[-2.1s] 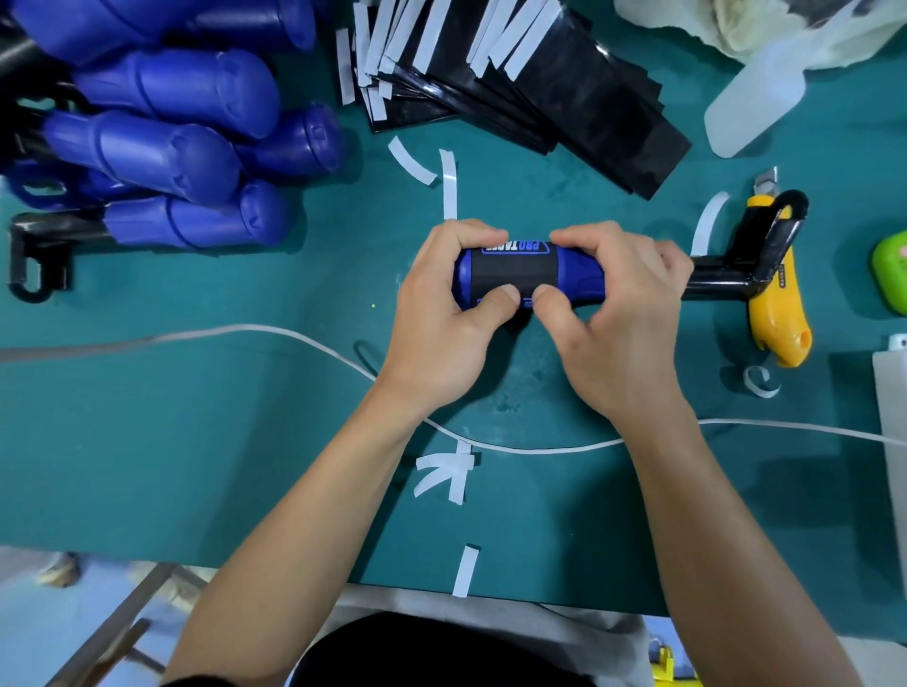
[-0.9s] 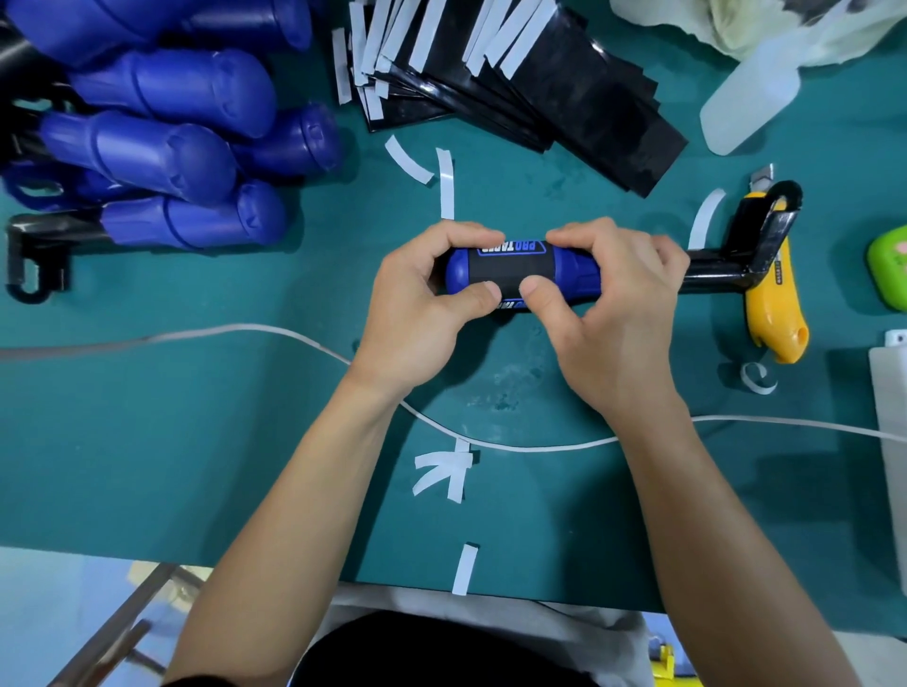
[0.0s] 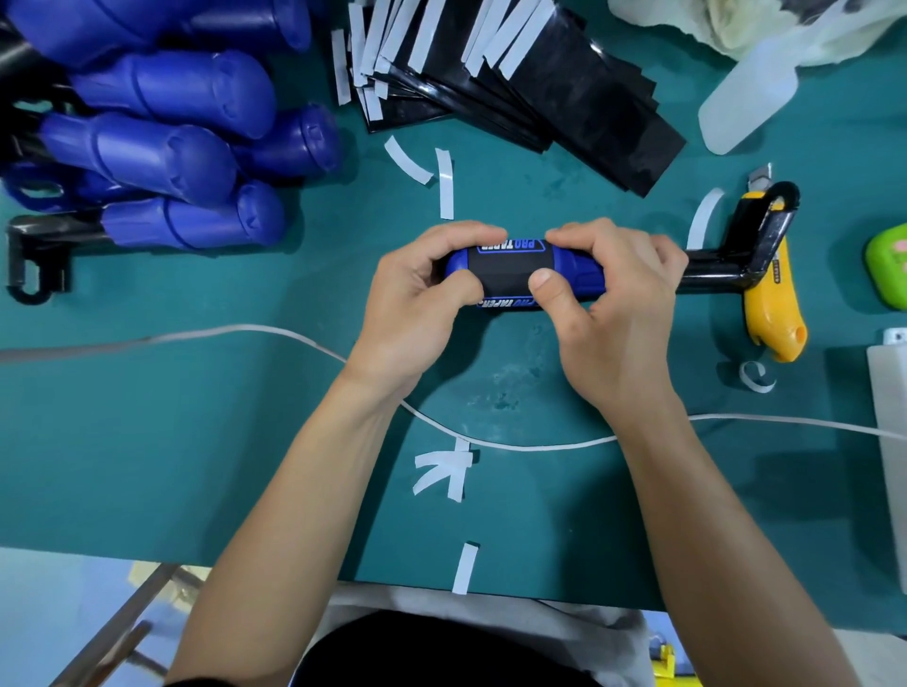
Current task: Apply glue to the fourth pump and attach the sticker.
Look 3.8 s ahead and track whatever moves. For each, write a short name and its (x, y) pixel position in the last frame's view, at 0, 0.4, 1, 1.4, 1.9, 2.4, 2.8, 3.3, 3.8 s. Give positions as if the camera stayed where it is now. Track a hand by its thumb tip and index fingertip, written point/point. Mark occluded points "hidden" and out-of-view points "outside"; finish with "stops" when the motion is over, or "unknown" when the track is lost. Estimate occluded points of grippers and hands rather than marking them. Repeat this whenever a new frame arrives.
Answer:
blue and black pump with ProTaper label: (595, 272) (596, 271) (594, 272) (595, 273) (595, 273) (596, 265) (596, 261) (573, 272) (577, 262)
left hand: (472, 294)/(501, 243) (486, 292)/(503, 240) (503, 253)/(504, 239) (479, 243)/(493, 218) (480, 247)/(483, 208) (468, 224)/(486, 211) (485, 223)/(499, 196) (508, 226)/(477, 180) (388, 196)/(411, 171)
right hand: (546, 264)/(554, 243) (553, 262)/(551, 240) (555, 256)/(552, 239) (510, 258)/(552, 243) (540, 255)/(556, 242) (620, 295)/(605, 221) (604, 288)/(595, 248) (584, 295)/(565, 250) (585, 269)/(582, 235)

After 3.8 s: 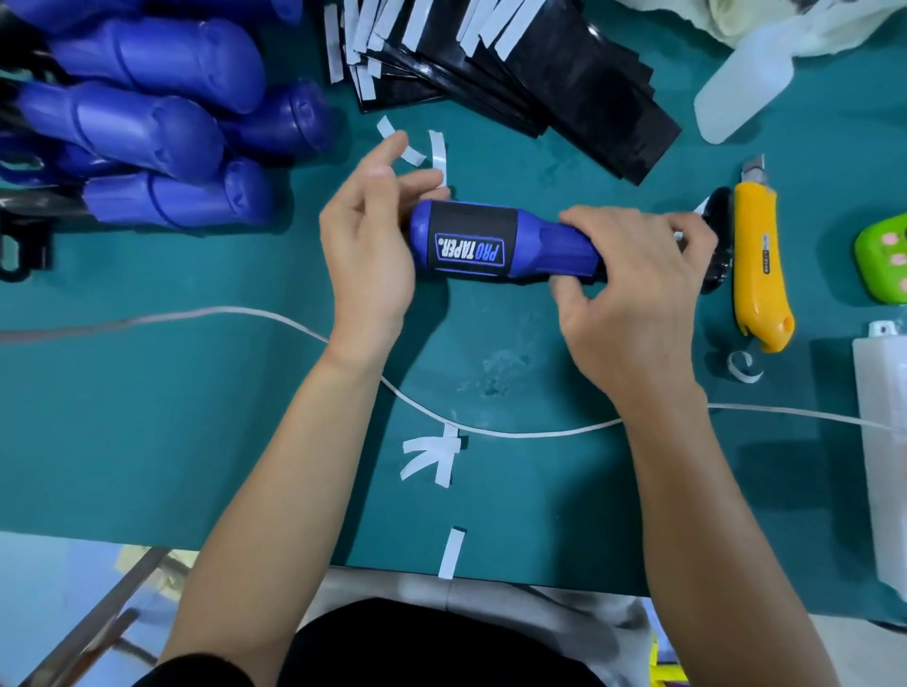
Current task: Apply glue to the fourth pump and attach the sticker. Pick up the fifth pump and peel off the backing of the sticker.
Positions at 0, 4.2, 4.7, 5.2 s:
plain blue and black pump: (54, 7) (54, 7) (49, 8) (281, 136)

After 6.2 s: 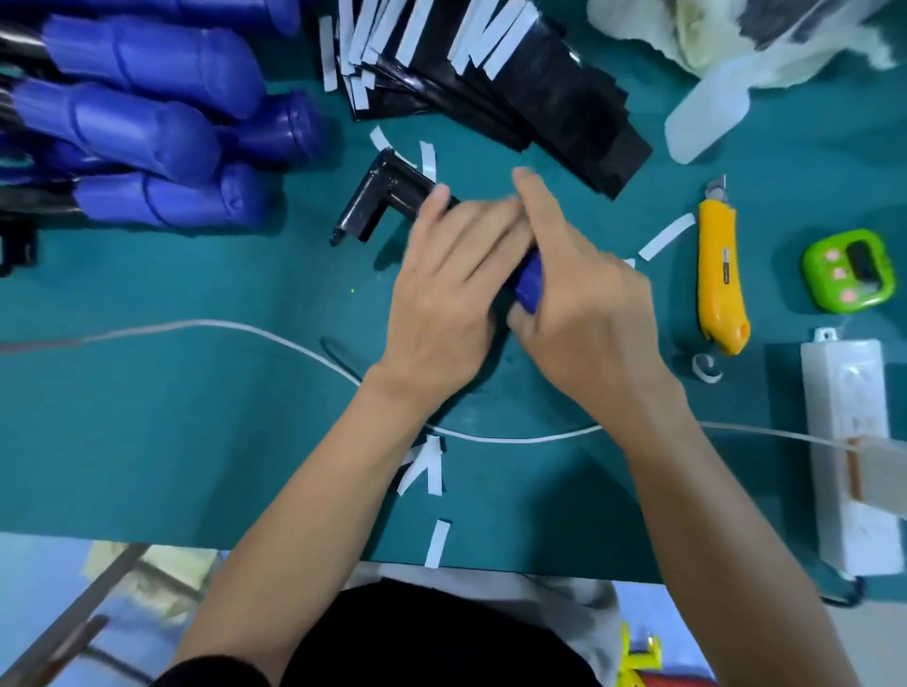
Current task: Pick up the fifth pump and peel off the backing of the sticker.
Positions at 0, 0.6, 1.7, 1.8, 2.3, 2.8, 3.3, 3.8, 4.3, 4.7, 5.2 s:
plain blue and black pump: (475, 234) (595, 239) (571, 240) (567, 240) (560, 234) (563, 247) (563, 204) (563, 204) (563, 204) (564, 206) (568, 213)
black rectangular sticker: (567, 103) (567, 103) (567, 103) (567, 103) (567, 103) (567, 103) (539, 79) (634, 31) (527, 313) (523, 333) (523, 333)
white sticker backing strip: (510, 41) (510, 41) (510, 41) (510, 41) (510, 41) (510, 41) (513, 40) (478, 176) (444, 307) stops
left hand: (480, 247)/(506, 210) (463, 285)/(491, 214) (490, 284)/(476, 187) (479, 282)/(475, 202) (479, 276)/(468, 182) (431, 196)/(436, 174) (398, 218)/(365, 143) (397, 211)/(366, 146) (329, 166)/(382, 144) (428, 202)/(437, 148) (428, 207)/(451, 172)
right hand: (525, 301)/(524, 181) (658, 202)/(654, 177) (616, 221)/(573, 249) (601, 228)/(569, 255) (544, 266)/(562, 211) (569, 234)/(583, 229) (548, 117)/(557, 45) (701, 21)/(655, 6) (510, 337)/(498, 347) (582, 241)/(568, 197) (572, 247)/(574, 184)

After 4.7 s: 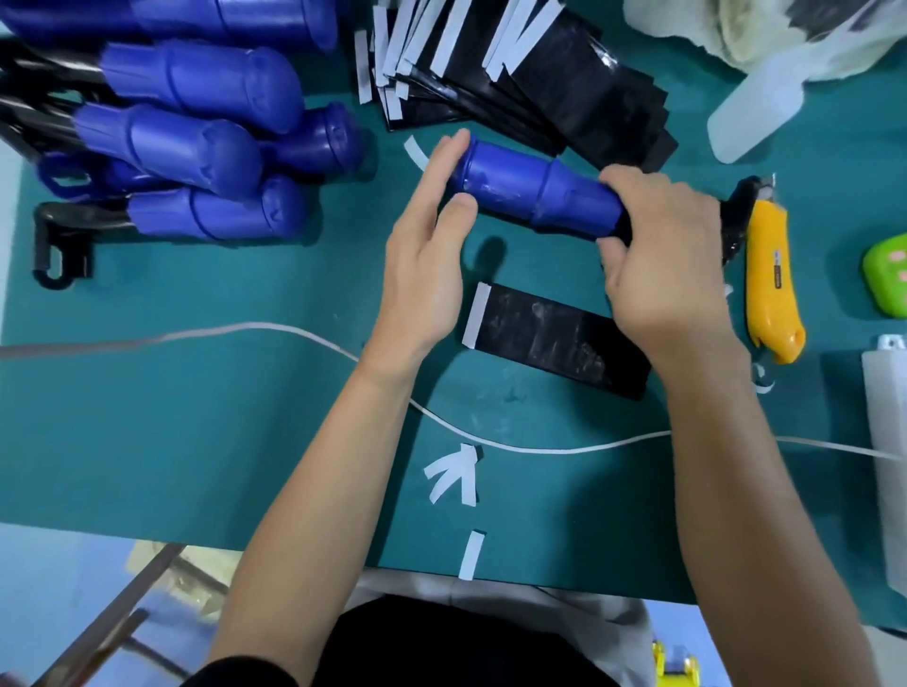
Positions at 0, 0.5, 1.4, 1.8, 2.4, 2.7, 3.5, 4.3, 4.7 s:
plain blue and black pump: (602, 210) (606, 216) (622, 230) (667, 174) (615, 220) (599, 218) stops
black rectangular sticker: (558, 340) (558, 340) (558, 340) (558, 340) (558, 340) (558, 340) (558, 340) (535, 333) (564, 341)
white sticker backing strip: (476, 314) (476, 314) (476, 314) (476, 314) (476, 314) (476, 314) (476, 314) (493, 301) (545, 257)
left hand: (463, 209)/(470, 155) (461, 214)/(484, 178) (415, 182)/(457, 170) (483, 234)/(488, 188) (491, 252)/(456, 164) (425, 266)/(443, 179) (440, 270)/(461, 174) (441, 230)/(436, 221) (523, 266)/(531, 248)
right hand: (619, 245)/(604, 200) (609, 251)/(611, 187) (622, 254)/(619, 210) (622, 199)/(666, 133) (558, 256)/(575, 167) (555, 249)/(564, 212) (625, 234)/(653, 181) (524, 306)/(539, 302) (569, 275)/(575, 290)

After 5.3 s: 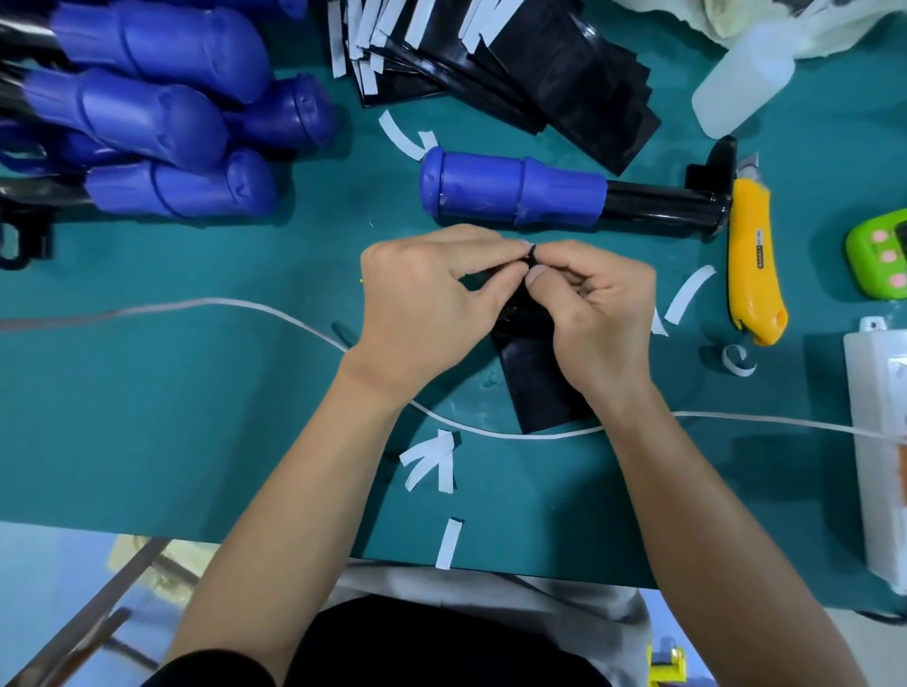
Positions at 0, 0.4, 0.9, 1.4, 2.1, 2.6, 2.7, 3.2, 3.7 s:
left hand: (513, 252)/(514, 238) (506, 253)/(508, 248) (500, 257)/(507, 254) (500, 250)/(505, 251) (494, 261)/(499, 259) (490, 271)/(495, 274) (495, 269)/(501, 271) (493, 243)/(504, 242) (512, 239)/(513, 226)
right hand: (534, 274)/(515, 270) (536, 268)/(517, 281) (534, 270)/(513, 272) (535, 268)/(519, 285) (536, 272)/(521, 287) (533, 275)/(516, 285) (531, 274)/(513, 277) (546, 256)/(531, 264) (541, 265)/(526, 266)

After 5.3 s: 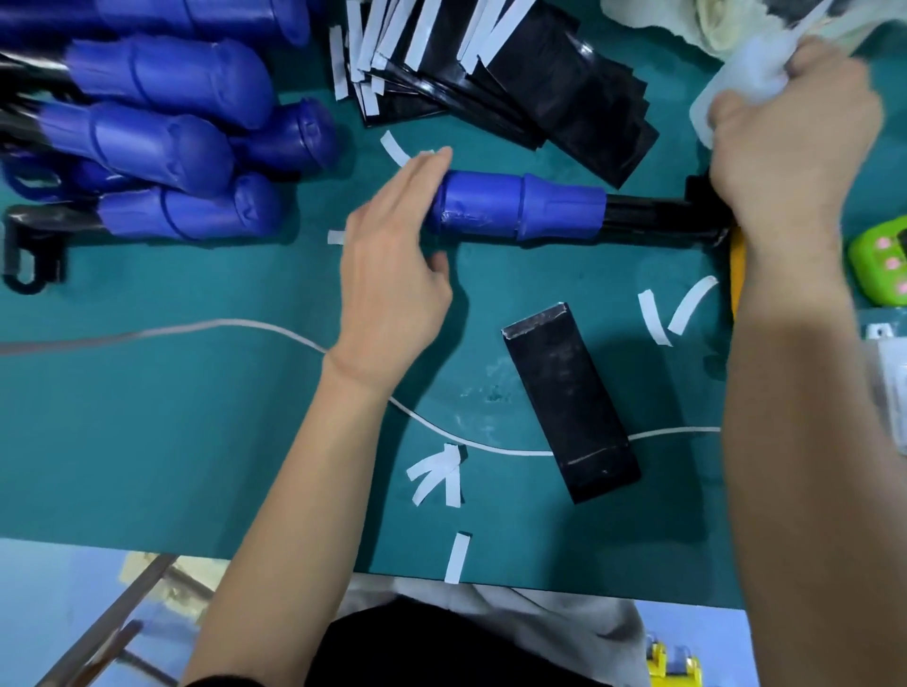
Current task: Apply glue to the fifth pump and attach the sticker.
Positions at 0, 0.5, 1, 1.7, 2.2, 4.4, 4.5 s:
plain blue and black pump: (585, 212) (577, 216) (591, 198) (584, 202) (586, 199) (609, 224) (611, 224)
translucent white glue bottle: hidden (619, 194) (666, 189) (680, 133) (623, 159) hidden (709, 99)
left hand: (427, 267)/(433, 160) (447, 259)/(446, 190) (457, 243)/(456, 218) (462, 243)/(457, 217) (465, 245)/(459, 224) (470, 273)/(462, 216) (470, 273)/(463, 217)

